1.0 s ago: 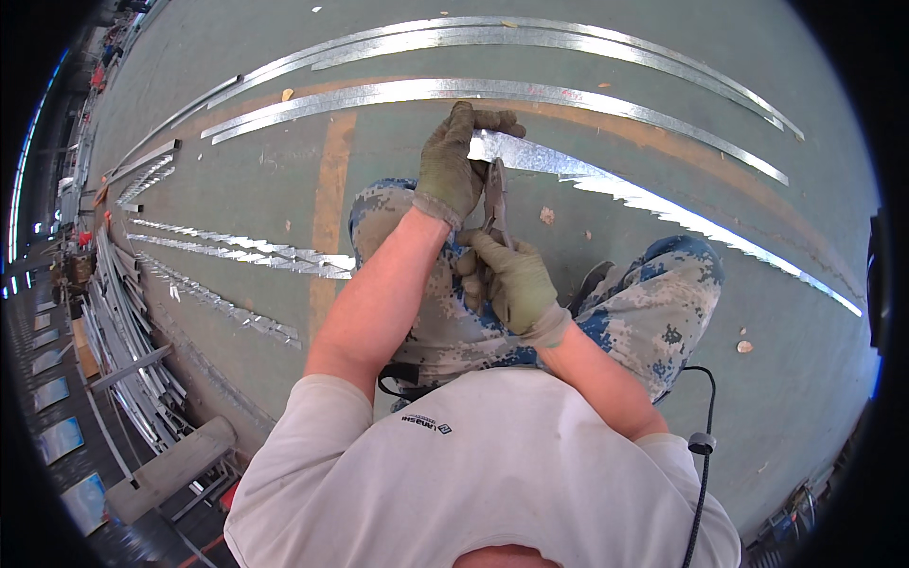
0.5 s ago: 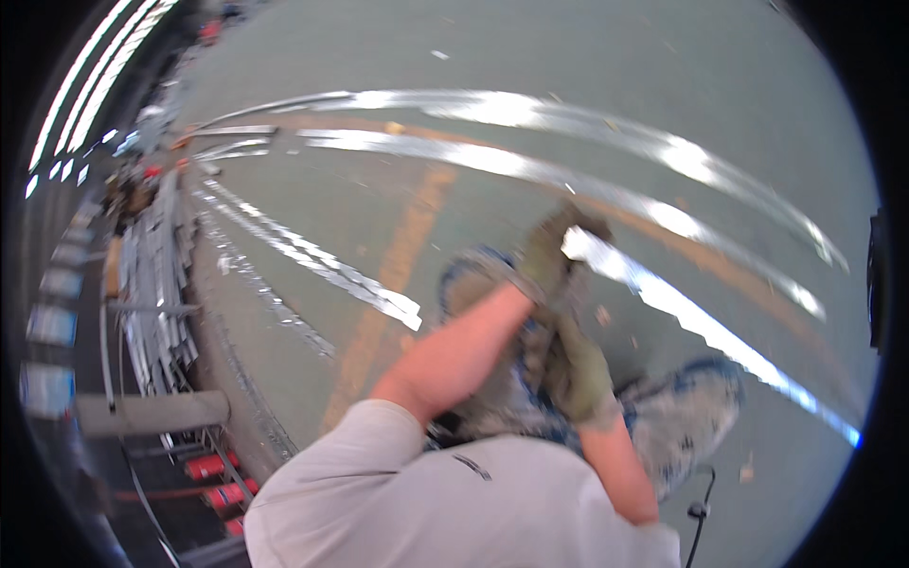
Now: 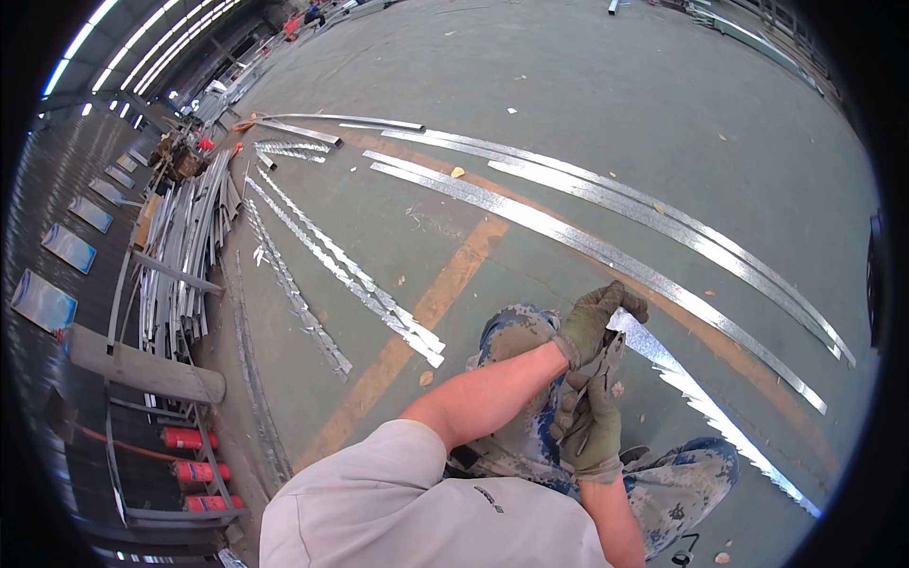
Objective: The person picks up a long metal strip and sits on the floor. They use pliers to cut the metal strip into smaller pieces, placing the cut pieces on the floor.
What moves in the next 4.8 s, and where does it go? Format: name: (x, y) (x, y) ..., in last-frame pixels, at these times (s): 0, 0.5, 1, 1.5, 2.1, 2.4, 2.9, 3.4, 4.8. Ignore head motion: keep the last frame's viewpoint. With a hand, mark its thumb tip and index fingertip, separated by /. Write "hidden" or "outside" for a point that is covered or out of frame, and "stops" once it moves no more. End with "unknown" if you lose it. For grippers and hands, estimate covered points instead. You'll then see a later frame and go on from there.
serrated metal strip: (696, 396) (704, 397) (706, 405) (705, 407) (697, 410) (687, 412) (692, 440) (697, 470) (695, 439)
metal cutting pliers: (604, 376) (609, 371) (596, 387) (596, 376) (607, 401) (643, 373) (675, 377) (691, 377) (682, 339)
serrated metal strip: (335, 251) (335, 251) (335, 251) (335, 251) (335, 251) (335, 251) (335, 251) (335, 251) (366, 282)
serrated metal strip: (327, 261) (327, 261) (327, 261) (327, 261) (327, 261) (327, 261) (327, 261) (327, 261) (357, 291)
left hand: (620, 286)/(635, 305) (618, 279)/(636, 298) (601, 268)/(625, 286) (609, 275)/(627, 285) (611, 287)/(631, 289) (626, 285)/(638, 295) (651, 310)/(661, 307) (678, 318)/(686, 308) (463, 361)/(458, 347)
right hand: (602, 381)/(574, 379) (611, 383)/(591, 379) (590, 396)/(564, 386) (589, 385)/(563, 376) (610, 386)/(598, 372) (645, 373)/(631, 350) (677, 369)/(668, 338) (695, 372)/(686, 336) (689, 331)/(678, 309)

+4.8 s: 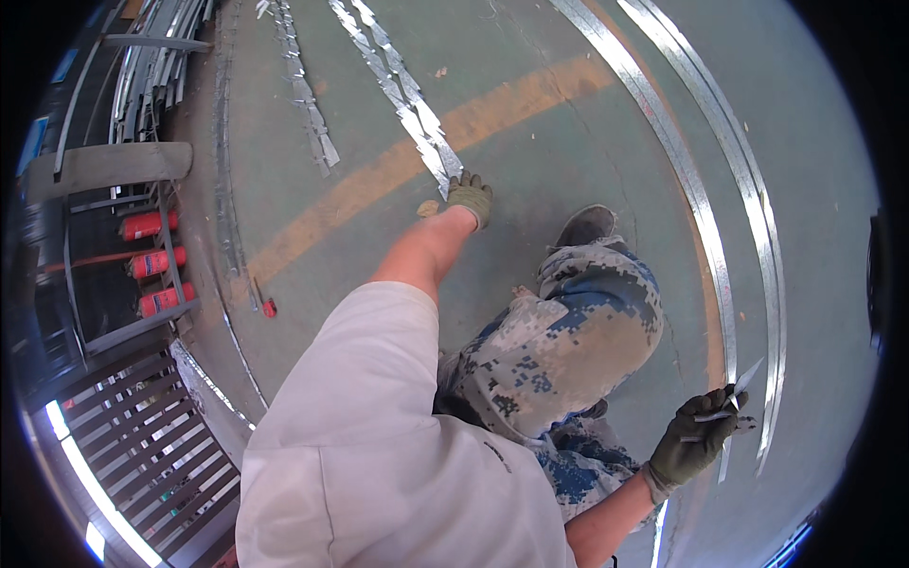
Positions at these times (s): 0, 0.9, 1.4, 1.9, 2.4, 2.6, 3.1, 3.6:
serrated metal strip: (662, 517) (663, 511) (662, 518) (665, 521) (665, 517) (655, 523) (624, 556) (612, 554)
metal cutting pliers: (724, 419) (721, 400) (723, 404) (724, 403) (713, 443) (714, 457) (715, 487) (715, 486)
serrated metal strip: (393, 60) (411, 87) (412, 101) (387, 88) (366, 36) stops
serrated metal strip: (378, 67) (381, 97) (382, 103) (370, 95) (351, 46) stops
left hand: (484, 207)/(483, 184) (465, 213)/(475, 193) (438, 154)/(439, 144) (426, 175)/(432, 154) (504, 271)/(503, 265) (495, 322)/(500, 314) (503, 236)/(507, 211) (510, 248)/(515, 228)
right hand: (734, 422)/(743, 389) (729, 402)/(736, 371) (729, 402)/(733, 377) (729, 406)/(736, 378) (720, 444)/(736, 415) (723, 459)/(740, 431) (722, 492)/(741, 468) (723, 493)/(739, 473)

